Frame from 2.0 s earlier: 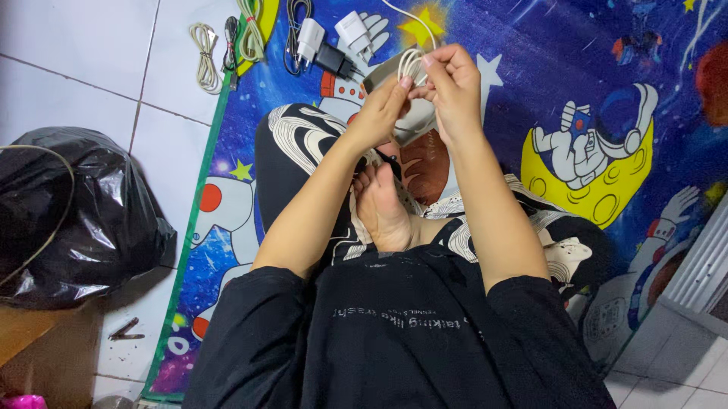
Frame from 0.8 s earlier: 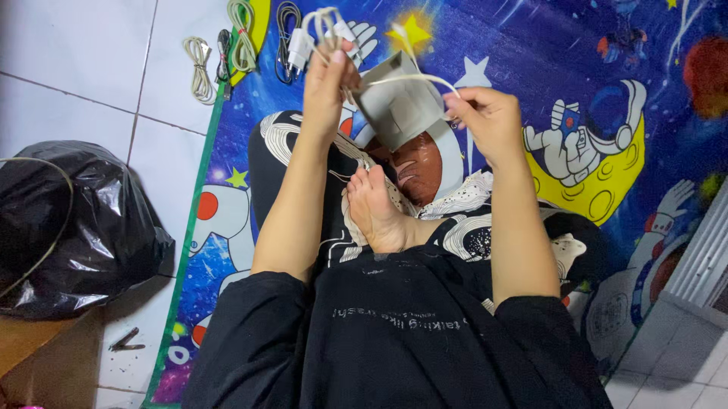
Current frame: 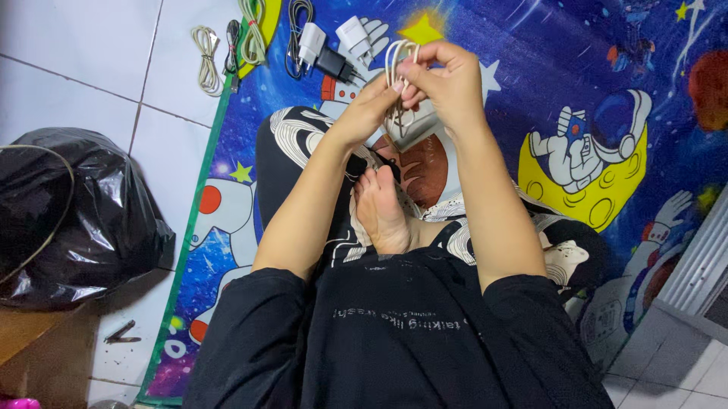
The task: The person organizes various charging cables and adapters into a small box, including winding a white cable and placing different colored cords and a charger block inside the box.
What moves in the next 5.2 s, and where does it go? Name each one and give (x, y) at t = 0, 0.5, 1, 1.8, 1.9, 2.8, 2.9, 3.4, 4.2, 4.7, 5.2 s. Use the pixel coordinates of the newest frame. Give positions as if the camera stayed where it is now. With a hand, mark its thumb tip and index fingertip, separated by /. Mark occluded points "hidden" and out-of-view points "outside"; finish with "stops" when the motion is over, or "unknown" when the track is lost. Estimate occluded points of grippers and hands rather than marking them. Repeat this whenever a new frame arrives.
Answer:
white charging cable: (399, 75) (359, 51) (399, 78) (422, 96) (426, 98) (418, 98) (416, 99) (418, 106) (428, 114) (428, 127) (427, 112)
left hand: (400, 85)/(414, 83) (364, 56)/(378, 51) (400, 88)/(407, 77) (408, 117)/(411, 98) (404, 116)/(406, 94) (416, 118)/(412, 127) (410, 121)/(407, 129) (415, 139)/(419, 118) (407, 140)/(420, 125) (421, 152)/(426, 149) (418, 133)/(421, 138)
right hand: (403, 67)/(407, 64) (420, 102)/(408, 101) (441, 103)/(443, 102) (406, 88)/(422, 78) (412, 84)/(427, 83) (450, 95)/(442, 78) (446, 102)/(446, 81) (448, 104)/(439, 94) (403, 125)/(443, 89) (409, 118)/(423, 116) (499, 104)/(499, 104)

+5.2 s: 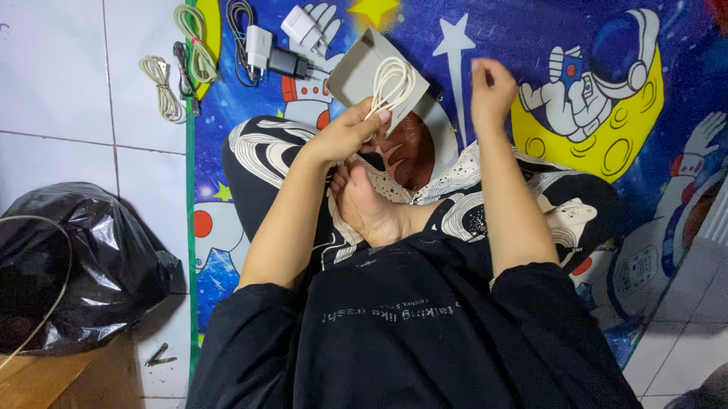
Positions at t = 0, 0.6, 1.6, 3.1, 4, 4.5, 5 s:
white charging cable: (390, 90) (385, 79) (387, 89) (409, 113) (379, 86) (369, 78) (364, 73)
left hand: (385, 114)/(390, 119) (383, 108)/(396, 103) (388, 122)/(403, 101) (385, 139)/(383, 120) (378, 114)/(383, 102) (381, 110)/(381, 100) (374, 111)/(366, 107)
right hand: (476, 61)/(476, 60) (457, 88)/(454, 89) (418, 121)/(421, 120) (392, 129)/(408, 87) (394, 133)/(400, 118) (387, 123)/(392, 108) (380, 121)/(384, 103)

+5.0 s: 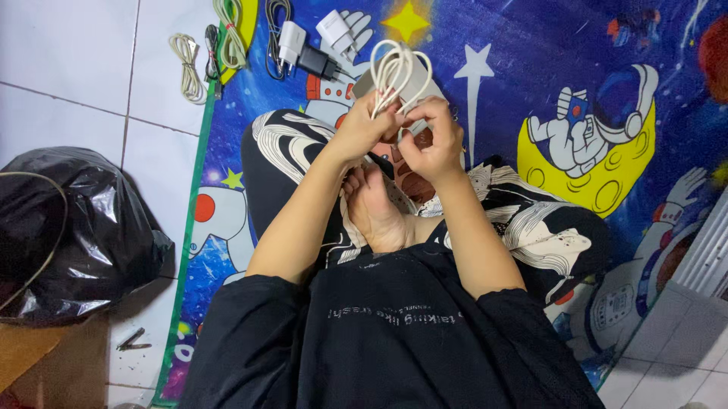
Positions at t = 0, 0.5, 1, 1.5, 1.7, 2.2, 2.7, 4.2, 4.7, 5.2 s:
white charging cable: (398, 80) (379, 71) (412, 99) (424, 109) (407, 116) (391, 111) (348, 40) (385, 54) (371, 46) (371, 46)
small gray box: (398, 84) (398, 84) (398, 84) (398, 84) (398, 84) (398, 84) (396, 91) (385, 73) stops
dark gray coiled cable: (278, 35) (278, 35) (278, 35) (278, 35) (278, 35) (278, 35) (278, 35) (276, 10) (333, 35) (393, 62)
left hand: (400, 117)/(392, 113) (388, 111)/(391, 100) (398, 120)/(397, 99) (401, 120)/(401, 109) (402, 133)/(399, 107) (407, 114)/(407, 118) (366, 53)/(374, 50) (271, 18)/(260, 12) (306, 4)/(307, 7) (360, 67)/(348, 40)
right hand: (407, 128)/(416, 111) (428, 123)/(437, 95) (447, 115)/(446, 52) (404, 116)/(431, 62) (415, 115)/(427, 79) (421, 78)/(427, 77) (416, 120)/(442, 97) (416, 74)/(432, 73) (442, 66)/(446, 57) (402, 84)/(408, 59)

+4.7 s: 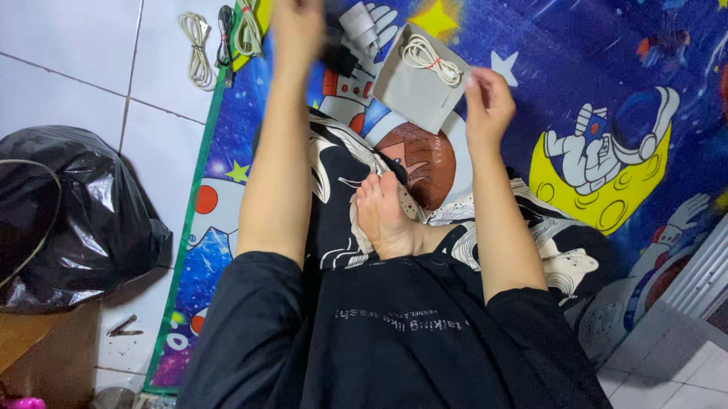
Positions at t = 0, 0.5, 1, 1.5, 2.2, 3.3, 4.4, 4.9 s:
dark gray coiled cable: (359, 36) (421, 70) (413, 69) (420, 77) hidden (425, 71) stops
pale green coiled cable: (248, 28) (248, 28) (248, 28) (239, 19) (429, 73) (405, 77) stops
small black coiled cable: (224, 40) (224, 40) (224, 40) (224, 40) (224, 40) (224, 40) hidden (395, 44)
left hand: (335, 3)/(335, 5) (381, 71)/(372, 42) (374, 75)/(377, 55) (282, 17)/(269, 1) (403, 98)/(410, 85) (243, 34)/(212, 18) (369, 51)/(363, 51) (370, 72)/(367, 63)
right hand: (468, 79)/(472, 70) (424, 92)/(434, 69) (423, 91)/(432, 79) (429, 94)/(439, 86) (434, 90)/(438, 76) (438, 106)/(443, 90) (420, 47)/(433, 41) (403, 33)/(416, 26)

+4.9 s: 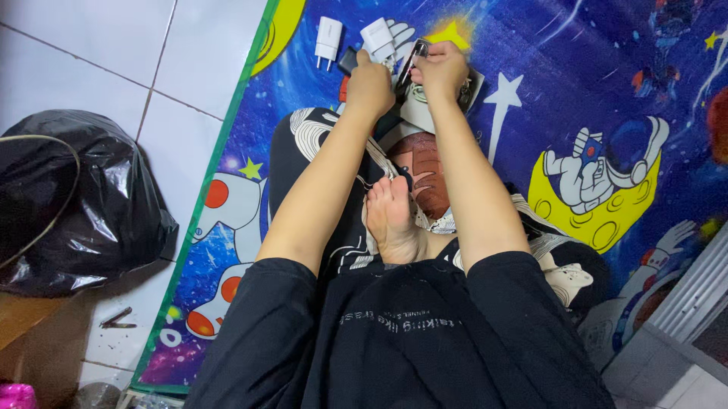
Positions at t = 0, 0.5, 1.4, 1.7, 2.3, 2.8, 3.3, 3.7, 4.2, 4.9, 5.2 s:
small gray box: (435, 95) (435, 95) (435, 95) (435, 95) (441, 91) (452, 97) (452, 97) (449, 102) (449, 101) (445, 97) (445, 97)
small black coiled cable: (409, 66) (410, 82) stops
white charger block: (329, 40) (329, 40) (324, 31) (327, 35) (331, 43) (331, 43) (331, 43) (331, 43) (331, 43) (338, 29) (352, 8)
white charger block with plug adapter: (378, 40) (378, 40) (378, 40) (378, 40) (392, 38) (444, 106) (491, 98) (456, 118) (444, 121) (447, 118) (444, 124)
left hand: (384, 90)/(381, 82) (386, 65)/(386, 58) (338, 22)/(337, 20) (354, 34)/(351, 17) (388, 52)/(383, 14) (435, 117)/(442, 81) (418, 98)/(456, 45) (421, 94)/(442, 53) (426, 102)/(441, 53) (340, 38)/(320, 8) (372, 20)/outside
right hand: (417, 56)/(430, 50) (431, 51)/(440, 57) (461, 83)/(467, 79) (462, 89)/(469, 76) (430, 124)/(452, 100) (468, 107)/(472, 85) (488, 113)/(496, 100) (455, 127)/(463, 109) (445, 131)/(451, 118) (454, 122)/(467, 109) (470, 119)/(482, 106)

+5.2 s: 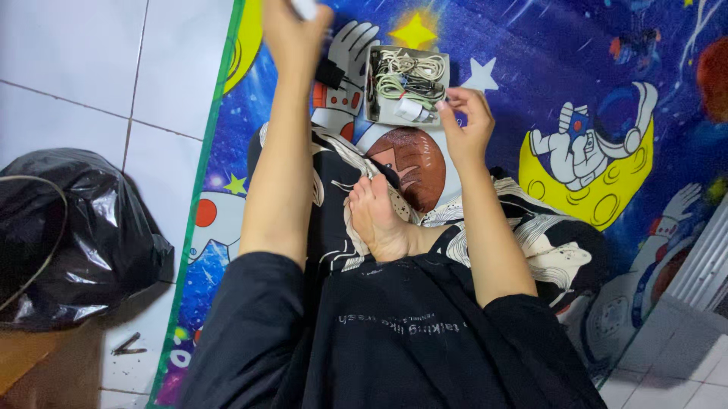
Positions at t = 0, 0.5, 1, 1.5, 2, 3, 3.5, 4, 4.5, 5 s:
white charging cable: (416, 65) (416, 65) (416, 65) (416, 65) (416, 65) (416, 65) (416, 65) (429, 62) (431, 57) (435, 59)
pale green coiled cable: (396, 87) (396, 87) (396, 87) (396, 87) (396, 87) (396, 87) (420, 96) (440, 104) (456, 101) (456, 103)
small black coiled cable: (373, 84) (373, 84) (373, 84) (373, 84) hidden hidden hidden (379, 59) (371, 50) (373, 49)
white charger block: (303, 8) (391, 85) (377, 96) (377, 96) (377, 96) (377, 96) (377, 96) (385, 95) (385, 85) (387, 87)
black charger block: (330, 74) (330, 74) (332, 69) (341, 31) (460, 83) (419, 81) (414, 81) (418, 83) (412, 67) (412, 69)
left hand: (329, 18)/outside (379, 70)/(366, 62) (327, 65)/(331, 45) (354, 48)/(338, 21) (402, 56)/(391, 32) (392, 63)/(386, 44) (391, 64)/(378, 39) (371, 73)/(364, 79) (359, 53)/(355, 60) (362, 65)/(359, 54)
right hand: (437, 103)/(447, 89) (385, 97)/(395, 85) (383, 96)/(395, 100) (449, 101)/(448, 94) (460, 84)/(468, 71) (423, 73)/(428, 69) (414, 76)/(424, 70) (498, 128)/(501, 119) (463, 141)/(470, 135) (465, 150)/(457, 129)

